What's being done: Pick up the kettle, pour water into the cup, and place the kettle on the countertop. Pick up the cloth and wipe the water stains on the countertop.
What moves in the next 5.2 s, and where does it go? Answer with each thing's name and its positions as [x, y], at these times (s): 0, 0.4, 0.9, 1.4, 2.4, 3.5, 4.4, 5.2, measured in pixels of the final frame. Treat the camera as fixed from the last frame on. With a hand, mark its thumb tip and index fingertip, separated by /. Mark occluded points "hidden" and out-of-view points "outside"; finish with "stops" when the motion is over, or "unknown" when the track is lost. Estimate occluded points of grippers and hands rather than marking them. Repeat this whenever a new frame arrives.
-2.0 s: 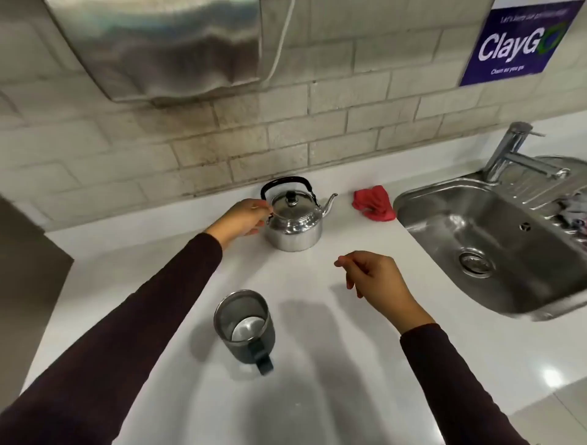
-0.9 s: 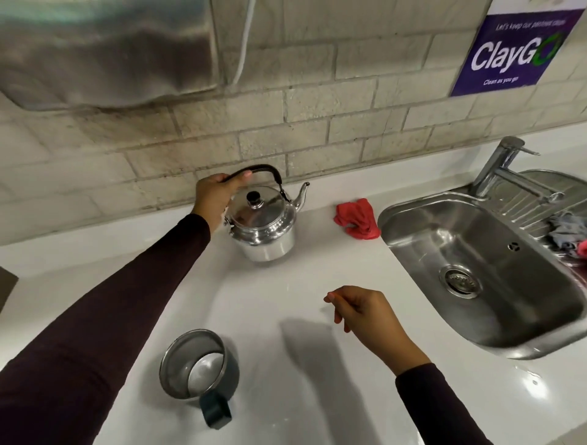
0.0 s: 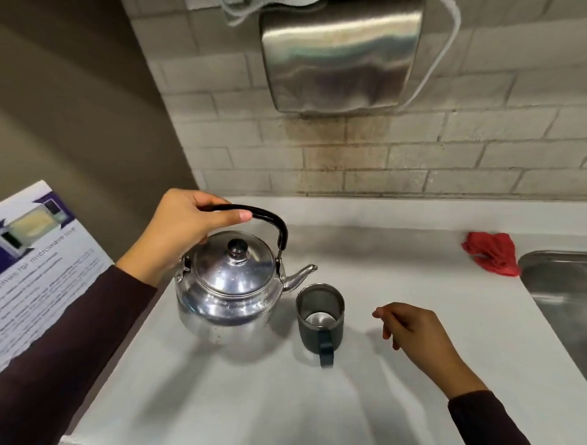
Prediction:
silver kettle with black handle: [229, 284] [207, 318] [195, 310] [182, 308] [165, 295] [165, 291] [278, 251] [396, 234]
left hand: [253, 213]/[246, 211] [252, 250]/[242, 246] [252, 252]/[241, 247] [248, 250]/[237, 244] [241, 240]/[234, 232] [237, 228]/[226, 223] [278, 208]/[269, 217] [401, 200]/[396, 204]
right hand: [379, 310]/[374, 323] [365, 320]/[360, 333] [366, 323]/[360, 334] [364, 323]/[359, 337] [361, 324]/[358, 337] [359, 323]/[355, 337] [392, 320]/[385, 328] [436, 301]/[432, 313]

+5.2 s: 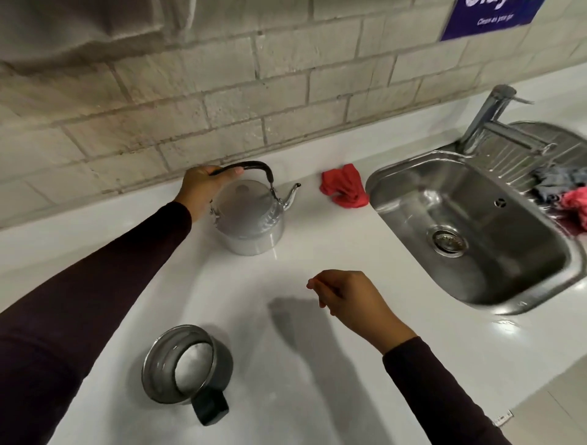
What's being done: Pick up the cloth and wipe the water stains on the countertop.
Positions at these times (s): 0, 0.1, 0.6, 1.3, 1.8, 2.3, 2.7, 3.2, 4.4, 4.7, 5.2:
dark green steel-lined mug: [187, 368] [187, 368] [187, 368] [187, 368] [187, 368] [189, 363] [175, 360] [73, 415] [80, 432] [145, 393] [164, 384]
red cloth: [344, 185] [344, 185] [344, 185] [347, 193] [263, 336] [263, 329] [250, 306] [179, 347] [204, 442] [245, 403] [247, 401]
left hand: [241, 169]/[237, 177] [240, 161]/[237, 172] [210, 181]/[213, 180] [230, 288]/[248, 282] [150, 421]/[163, 418] [210, 388]/[229, 417] [190, 387]/[184, 440] outside outside [155, 422]/outside [175, 409]/outside
right hand: [312, 281]/[312, 294] [313, 276]/[312, 289] [318, 244]/[321, 254] [347, 218]/[347, 209] [270, 394]/[261, 372] [249, 361]/[249, 318] [249, 329]/[233, 299] [168, 378]/[147, 363] outside [263, 431]/[235, 423] [262, 425]/[235, 420]

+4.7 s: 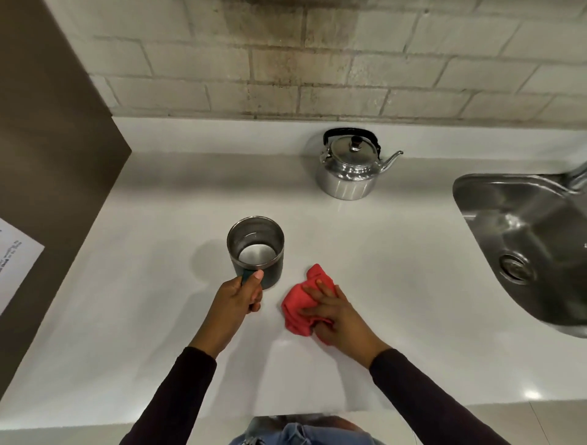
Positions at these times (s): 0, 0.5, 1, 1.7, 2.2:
red cloth: [308, 300] [309, 300] [336, 293] [418, 204] [426, 168]
left hand: [260, 269]/[249, 298] [271, 270]/[260, 296] [280, 283]/[278, 306] [384, 248]/[391, 267] [390, 244]/[396, 263]
right hand: [317, 323]/[298, 309] [316, 320]/[298, 307] [338, 313]/[324, 294] [420, 223]/[406, 209] [425, 178]/[414, 168]

